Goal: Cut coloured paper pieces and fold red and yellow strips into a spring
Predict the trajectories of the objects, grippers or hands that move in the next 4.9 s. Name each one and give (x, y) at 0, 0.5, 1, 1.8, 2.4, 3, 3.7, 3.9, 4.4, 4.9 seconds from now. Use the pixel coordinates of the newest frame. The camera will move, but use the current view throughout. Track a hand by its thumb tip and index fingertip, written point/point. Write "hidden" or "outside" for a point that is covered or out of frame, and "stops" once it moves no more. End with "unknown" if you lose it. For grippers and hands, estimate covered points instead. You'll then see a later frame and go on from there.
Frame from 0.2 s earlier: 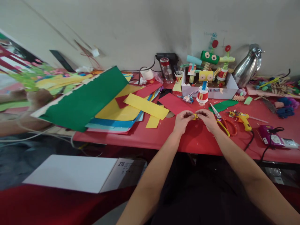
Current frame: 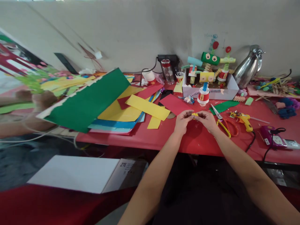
small folded yellow paper strip: (195, 115) (194, 115) (196, 114) (190, 112) (191, 111) (191, 112) (191, 113) (193, 116) (196, 118) (197, 117)
scissors with yellow and red handles: (222, 122) (222, 122) (222, 122) (224, 128) (209, 128) (207, 126) (218, 128) (218, 126) stops
left hand: (195, 116)/(193, 112) (195, 114)/(193, 115) (197, 116)/(195, 113) (190, 111)/(187, 111) (191, 112)/(188, 111) (192, 113)/(188, 112) (192, 112)/(189, 111) (194, 114)/(192, 111) (197, 116)/(197, 113) (197, 116)/(195, 115)
right hand: (193, 117)/(195, 116) (194, 118)/(194, 117) (195, 116)/(195, 115) (227, 136)/(226, 123) (210, 136)/(212, 123) (211, 131)/(209, 121) (219, 130)/(220, 123) (220, 129)/(222, 125) (198, 120)/(193, 119) (199, 118)/(196, 119)

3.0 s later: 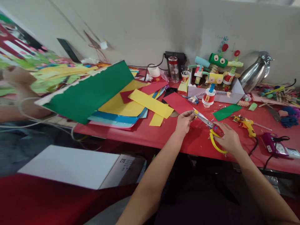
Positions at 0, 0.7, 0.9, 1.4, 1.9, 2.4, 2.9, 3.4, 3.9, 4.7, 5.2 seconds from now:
small folded yellow paper strip: (195, 112) (196, 114) (197, 117) (201, 119) (201, 118) (200, 118) (200, 119) (202, 119) (202, 119) (197, 113) (197, 114)
scissors with yellow and red handles: (213, 128) (223, 131) (223, 129) (231, 129) stops
yellow hot glue gun: (247, 124) (247, 124) (247, 124) (247, 124) (247, 124) (247, 124) (247, 124) (247, 124) (247, 124) (251, 120) (227, 119)
left hand: (197, 114)/(193, 112) (197, 113)/(194, 112) (199, 115)/(197, 112) (202, 118)/(202, 115) (201, 118)/(200, 116) (201, 117)/(199, 115) (200, 117)/(198, 116) (202, 118)/(202, 116) (200, 118)/(201, 116) (195, 115)/(194, 113) (195, 115)/(194, 113)
right hand: (214, 134)/(213, 123) (222, 133)/(224, 127) (223, 132)/(225, 128) (203, 121)/(197, 120) (204, 120)/(200, 120) (204, 120)/(199, 120) (204, 121)/(199, 120) (204, 121)/(200, 122) (203, 119)/(200, 119) (246, 127)/(247, 125) (225, 128)/(228, 123)

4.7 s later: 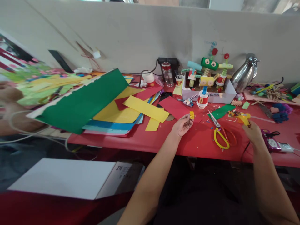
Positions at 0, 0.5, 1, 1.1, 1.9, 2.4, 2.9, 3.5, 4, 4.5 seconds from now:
small folded yellow paper strip: (192, 115) (191, 115) (191, 114) (192, 115) (192, 115) (192, 115) (191, 115) (194, 115) (196, 117) (197, 118)
yellow hot glue gun: (244, 118) (218, 119) (217, 118) (216, 118) (213, 118) (215, 117) (237, 118) stops
left hand: (190, 116)/(189, 115) (190, 117)/(189, 115) (190, 116)/(188, 115) (190, 117)/(189, 115) (191, 117)/(189, 115) (191, 117)/(189, 115) (191, 116)/(190, 114) (193, 117)/(192, 113) (196, 120)/(191, 113) (197, 121)/(194, 115)
right hand: (240, 125)/(241, 123) (217, 127)/(221, 122) (214, 123)/(215, 126) (212, 123)/(214, 125) (210, 125)/(214, 127) (211, 123)/(215, 125) (232, 118)/(236, 121) (210, 124)/(209, 123) (196, 120)/(197, 118) (198, 120)/(198, 119)

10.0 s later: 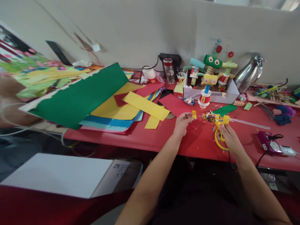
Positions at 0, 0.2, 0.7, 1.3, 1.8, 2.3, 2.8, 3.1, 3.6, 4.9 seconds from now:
yellow hot glue gun: (219, 121) (213, 121) (212, 121) (211, 122) (238, 118) (238, 121) stops
right hand: (220, 124)/(215, 127) (212, 126)/(211, 128) (210, 127)/(211, 128) (209, 127)/(210, 128) (235, 117)/(236, 123) (201, 114)/(202, 117) (196, 118)/(200, 117) (197, 119)/(197, 117) (197, 121)/(196, 118) (197, 120)/(196, 120)

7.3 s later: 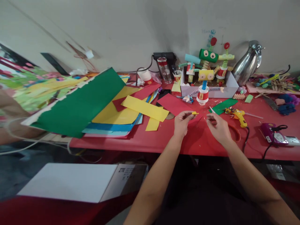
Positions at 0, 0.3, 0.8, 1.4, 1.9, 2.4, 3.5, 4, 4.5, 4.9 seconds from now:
small folded yellow paper strip: (195, 113) (197, 114) (195, 113) (193, 113) (192, 113) (192, 113) (192, 114) (190, 107) (191, 107) (195, 109)
scissors with yellow and red handles: (220, 123) (222, 126) (226, 125) (210, 129) (210, 129) (210, 128) (217, 126) (220, 125) stops
right hand: (208, 121)/(205, 118) (224, 132)/(223, 127) (223, 136)/(226, 122) (210, 137)/(211, 125) (212, 136)/(211, 125) (214, 135)/(212, 124) (220, 129)/(219, 124) (208, 129)/(206, 130) (206, 130)/(203, 134) (201, 113)/(198, 106)

